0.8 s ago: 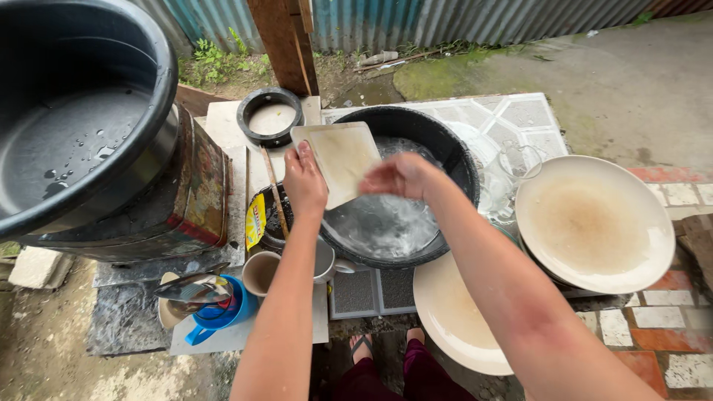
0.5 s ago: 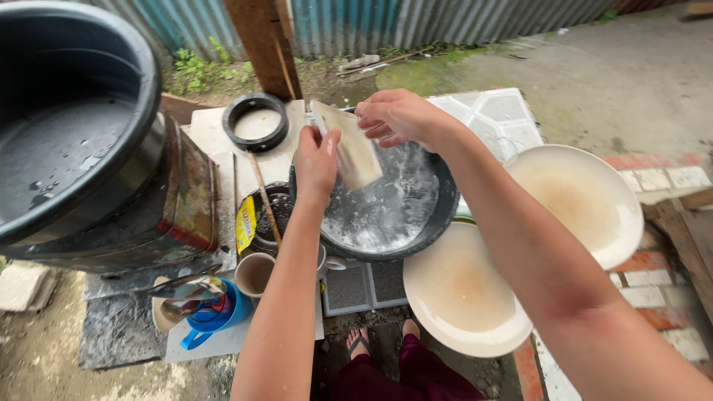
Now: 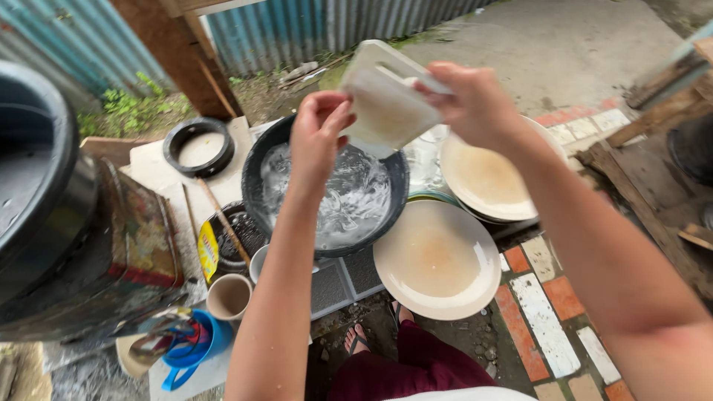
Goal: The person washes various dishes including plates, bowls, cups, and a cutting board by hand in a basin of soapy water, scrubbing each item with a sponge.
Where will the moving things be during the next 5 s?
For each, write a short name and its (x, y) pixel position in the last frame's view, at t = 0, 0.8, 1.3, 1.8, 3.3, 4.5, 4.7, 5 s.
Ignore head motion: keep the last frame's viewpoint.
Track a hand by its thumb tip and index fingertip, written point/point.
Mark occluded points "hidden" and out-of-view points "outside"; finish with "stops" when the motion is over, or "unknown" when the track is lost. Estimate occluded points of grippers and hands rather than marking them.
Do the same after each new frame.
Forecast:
white plastic cutting board: (388, 100) (471, 284) (452, 260) (442, 253) stops
white mug with red heart: (261, 265) (261, 265) (261, 265) (261, 265) (316, 222) (367, 119) (370, 113) (378, 101)
left hand: (343, 105)/(339, 102) (390, 202)/(387, 191) (342, 237)/(338, 233) (264, 296)/(257, 293) (280, 235)/(244, 220) stops
right hand: (422, 90)/(422, 79) (528, 309)/(519, 303) (498, 310)/(482, 282) (372, 303)/(354, 298) (330, 200)/(331, 211) (380, 109)/(380, 111) (385, 103)/(383, 107) (400, 98)/(395, 102)

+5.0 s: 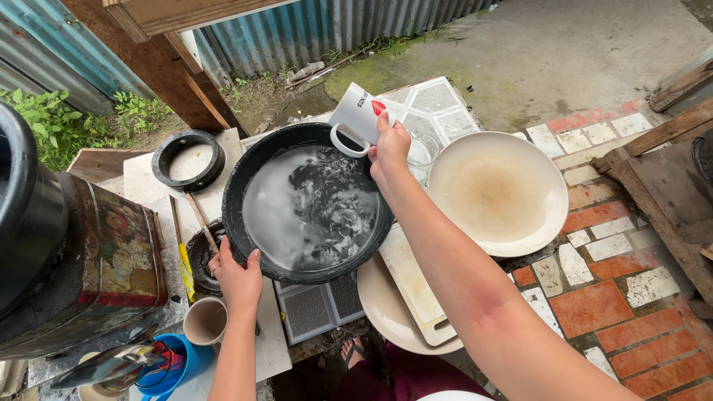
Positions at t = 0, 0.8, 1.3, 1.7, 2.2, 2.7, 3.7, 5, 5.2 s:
white mug with red heart: (361, 116) (332, 208) (344, 119) (354, 107) (300, 220) (322, 194) (359, 86) (425, 127) (425, 127)
left hand: (256, 253)/(223, 238) (256, 253)/(223, 238) (256, 250)/(223, 235) (256, 251)/(225, 237) (258, 253)/(223, 239) (262, 247)/(262, 224) (322, 272)/(304, 282) (265, 246)/(232, 243) (264, 256)/(234, 250)
right hand: (383, 113)/(378, 117) (328, 191)/(335, 185) (355, 101)/(358, 100) (365, 89)/(365, 92) (306, 199)/(305, 203) (319, 206)/(319, 193) (364, 108)/(364, 92) (344, 176)/(339, 175) (363, 216)/(365, 212)

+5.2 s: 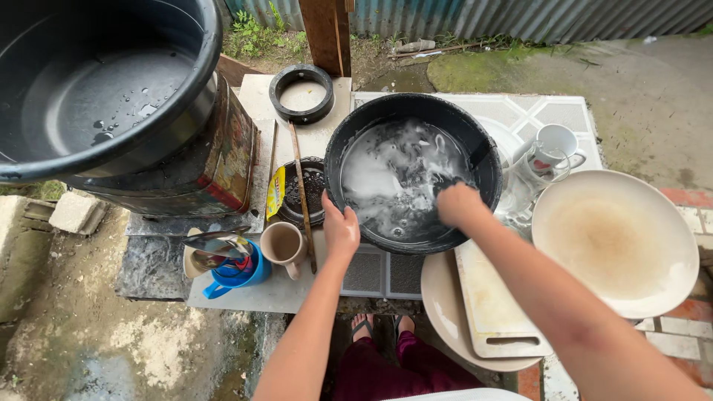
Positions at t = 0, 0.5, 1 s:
left hand: (346, 206)/(322, 189) (344, 194)/(336, 200) (352, 201)/(340, 190)
right hand: (446, 209)/(448, 206) (364, 243)/(367, 225) (464, 210)/(501, 191)

